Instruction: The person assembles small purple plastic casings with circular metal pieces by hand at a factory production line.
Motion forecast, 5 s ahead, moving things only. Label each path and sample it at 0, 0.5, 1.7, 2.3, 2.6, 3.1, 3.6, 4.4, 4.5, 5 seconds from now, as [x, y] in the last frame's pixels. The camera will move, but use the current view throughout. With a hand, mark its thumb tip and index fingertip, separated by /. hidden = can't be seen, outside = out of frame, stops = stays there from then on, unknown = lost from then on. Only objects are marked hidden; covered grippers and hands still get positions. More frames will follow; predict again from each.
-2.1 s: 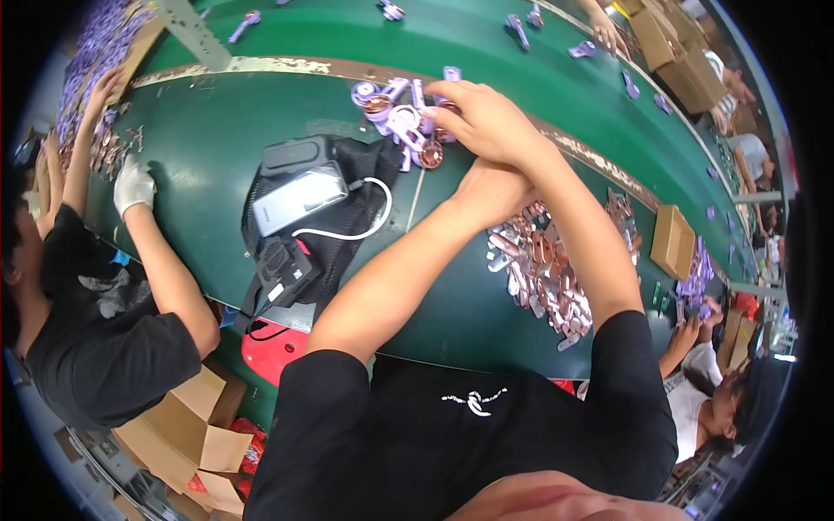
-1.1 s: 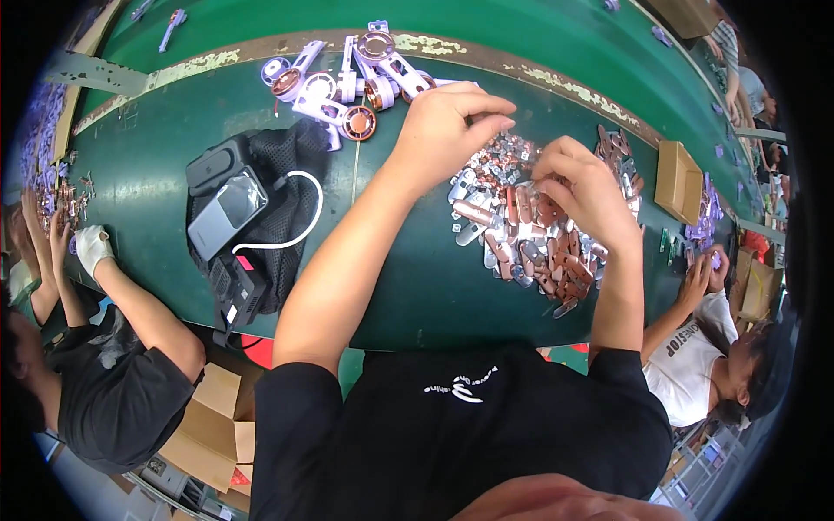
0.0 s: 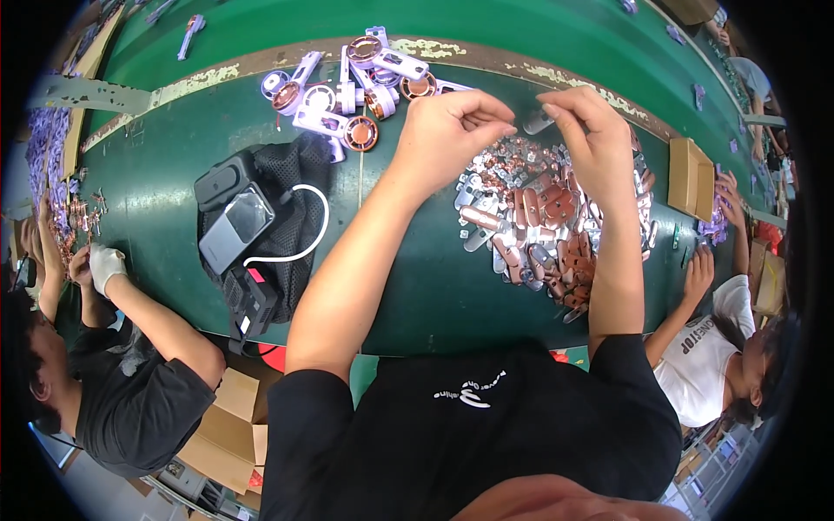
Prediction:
purple plastic casing: hidden hidden [535, 59] [516, 93] [509, 95] [501, 99] [513, 95] [580, 12] [590, 18] hidden
purple plastic casing: hidden hidden hidden hidden hidden hidden hidden outside outside [614, 47]
small oblong metal plate: [538, 122] [525, 129] [512, 97] [513, 115] [508, 115] hidden hidden hidden hidden hidden
left hand: [504, 127]/[503, 108] [524, 143]/[517, 130] [506, 102]/[517, 93] [493, 103]/[519, 104] [493, 108]/[520, 107] [511, 111]/[513, 113] [500, 115]/[494, 105] [507, 101]/[495, 90] [507, 101]/[497, 92] [507, 101]/[504, 96]
right hand: [557, 104]/[549, 93] [537, 126]/[529, 112] [546, 22]/outside [542, 56]/[509, 43] [532, 59]/[500, 47] [525, 62]/[492, 52] [502, 102]/[505, 66] [544, 0]/outside outside [641, 42]/[625, 27]

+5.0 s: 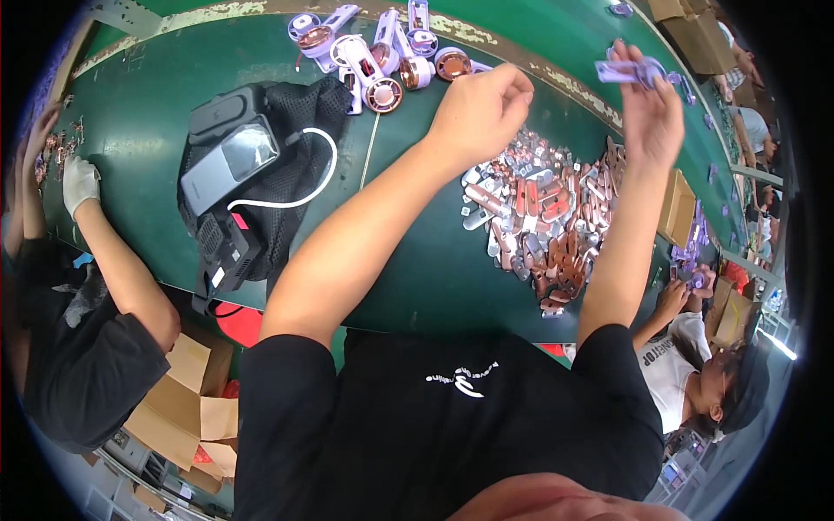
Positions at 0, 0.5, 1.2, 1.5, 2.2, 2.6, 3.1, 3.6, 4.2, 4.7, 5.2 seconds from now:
purple plastic casing: [631, 73] [610, 94] [573, 131] [571, 117] [564, 109] [557, 118] [574, 95] [534, 76] [523, 73] [539, 80] [545, 77]
small oblong metal plate: hidden [482, 167] [544, 122] [525, 76] [524, 78] [528, 80] [516, 90] [528, 96] hidden hidden hidden
left hand: [524, 96]/[521, 91] [518, 77]/[515, 76] [543, 130]/[552, 105] [516, 87]/[522, 68] [508, 84]/[512, 67] [529, 88]/[527, 81] [522, 80]/[523, 77] [516, 63]/[537, 85] [531, 91]/[531, 92] [533, 101]/[532, 94] [542, 107]/[537, 98]
right hand: [656, 75]/[644, 59] [502, 179]/[495, 164] [551, 129]/[554, 117] [547, 111]/[550, 100] [533, 96]/[532, 99] [532, 86]/[538, 89] [588, 60]/[564, 45] [542, 41]/[517, 30] [524, 51]/[506, 39] [538, 62]/[523, 43] [545, 61]/[532, 40]

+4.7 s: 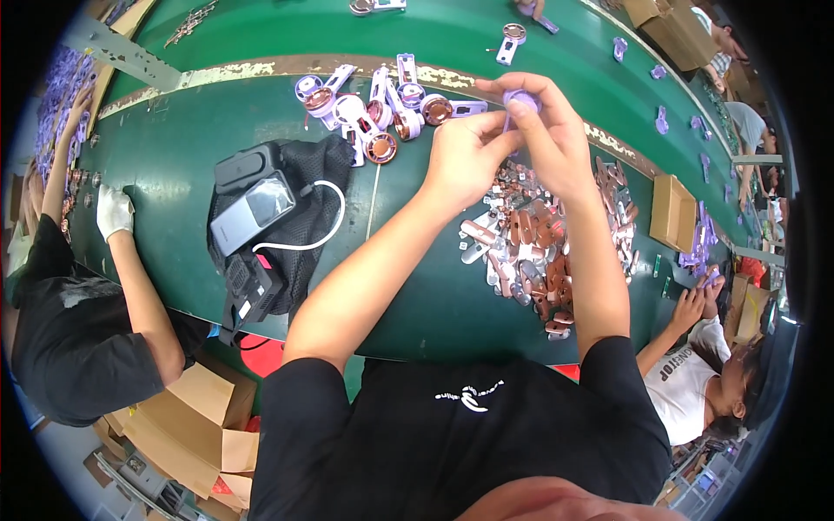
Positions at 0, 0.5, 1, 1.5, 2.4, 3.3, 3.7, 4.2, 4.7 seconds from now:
purple plastic casing: [519, 115] [523, 111] [534, 115] [535, 119] [511, 114] [510, 100] [519, 104] [524, 106] [526, 111]
left hand: [519, 135]/[518, 128] [527, 139]/[524, 131] [534, 138]/[531, 133] [529, 129]/[531, 134] [517, 126]/[515, 118] [522, 120]/[515, 91] [529, 121]/[521, 98] [525, 110]/[523, 86] [530, 119]/[526, 99]
right hand: [514, 98]/[499, 82] [520, 96]/[506, 78] [532, 90]/[521, 76] [533, 99]/[525, 80] [519, 143]/[509, 109] [530, 126]/[521, 91] [537, 131]/[523, 96] [535, 128]/[521, 107] [533, 127]/[520, 122]

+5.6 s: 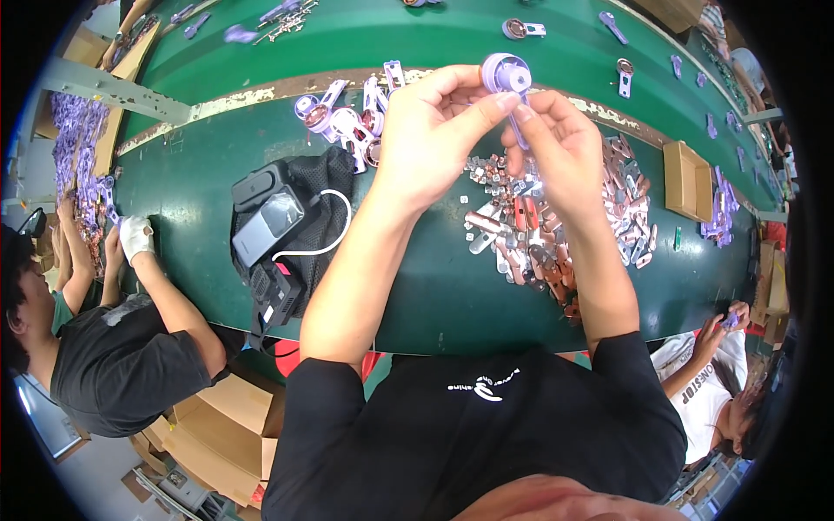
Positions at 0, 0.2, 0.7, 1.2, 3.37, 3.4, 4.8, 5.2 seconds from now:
purple plastic casing: [511, 94] [509, 94] [511, 92] [578, 58] hidden hidden hidden hidden
left hand: [514, 103]/[511, 81] [510, 102]/[508, 83] [507, 98]/[505, 78] [499, 124]/[491, 113] [506, 139]/[506, 136] [506, 137]/[506, 135] [526, 151]/[526, 139] [529, 164]/[529, 155]
right hand: [518, 109]/[508, 108] [516, 109]/[507, 110] [518, 115]/[504, 107] [579, 67]/[582, 77] [559, 187]/[554, 173] [560, 192]/[554, 177] [556, 151]/[551, 140] [549, 168]/[547, 160]

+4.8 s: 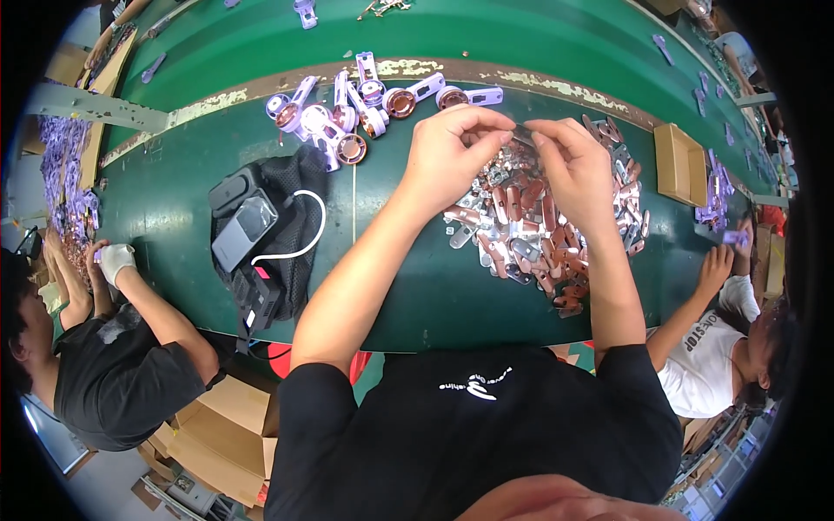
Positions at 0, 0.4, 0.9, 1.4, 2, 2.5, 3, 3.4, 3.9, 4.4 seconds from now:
purple casing with copper ring: [556, 142] [556, 142] [556, 142] [556, 142] [556, 142] [556, 142] [556, 142] [556, 142] [556, 142] [623, 125]
purple plastic casing: hidden hidden outside outside [533, 71] [496, 106] [475, 113] [489, 87] outside outside
small oblong metal plate: [521, 133] [523, 147] [513, 126] [481, 108] [493, 109] [509, 121] hidden hidden hidden hidden
left hand: [506, 139]/[507, 127] [510, 153]/[510, 144] [498, 120]/[500, 107] [477, 100]/[489, 94] [470, 92]/[498, 101] [486, 96]/[516, 111] [506, 124]/[504, 124] [500, 125]/[486, 122] [496, 126]/[492, 120] [529, 195]/[528, 184]
right hand: [538, 138]/[533, 127] [532, 156]/[530, 149] [528, 114]/[515, 109] outside [529, 22]/[546, 53] [478, 62]/[506, 91] [458, 79]/[491, 102] [468, 83]/[501, 93] [549, 117]/[556, 76] [612, 113]/[602, 109]

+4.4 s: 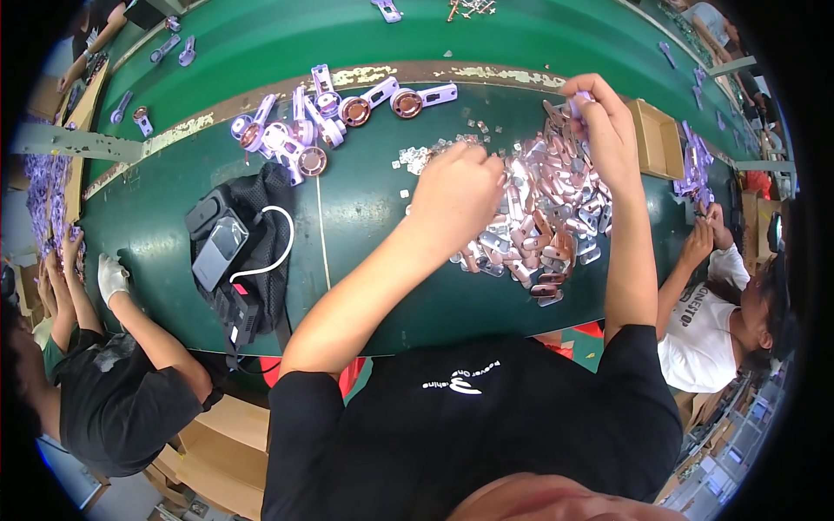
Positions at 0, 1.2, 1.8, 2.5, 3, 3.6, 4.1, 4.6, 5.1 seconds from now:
purple casing with copper ring: [580, 104] [501, 124] [502, 145] [498, 116] [491, 120] [484, 113] [488, 88] [503, 52] [516, 29]
small oblong metal plate: hidden [463, 98] [480, 98] [486, 125] [492, 139] hidden hidden hidden hidden
left hand: [496, 186]/[493, 176] [458, 105]/[470, 93] [472, 113]/[479, 98] [477, 126]/[496, 126] [485, 118]/[504, 128] [495, 135]/[498, 132] [495, 112]/[493, 123] [504, 75]/[492, 98] [493, 177]/[488, 165]
right hand: [573, 94]/[562, 93] [470, 111]/[470, 109] [480, 104]/[483, 102] [508, 49]/[488, 39] [489, 56]/[471, 46] [489, 57]/[464, 47] [495, 40]/[484, 26] [508, 5]/outside [533, 9]/[535, 10]

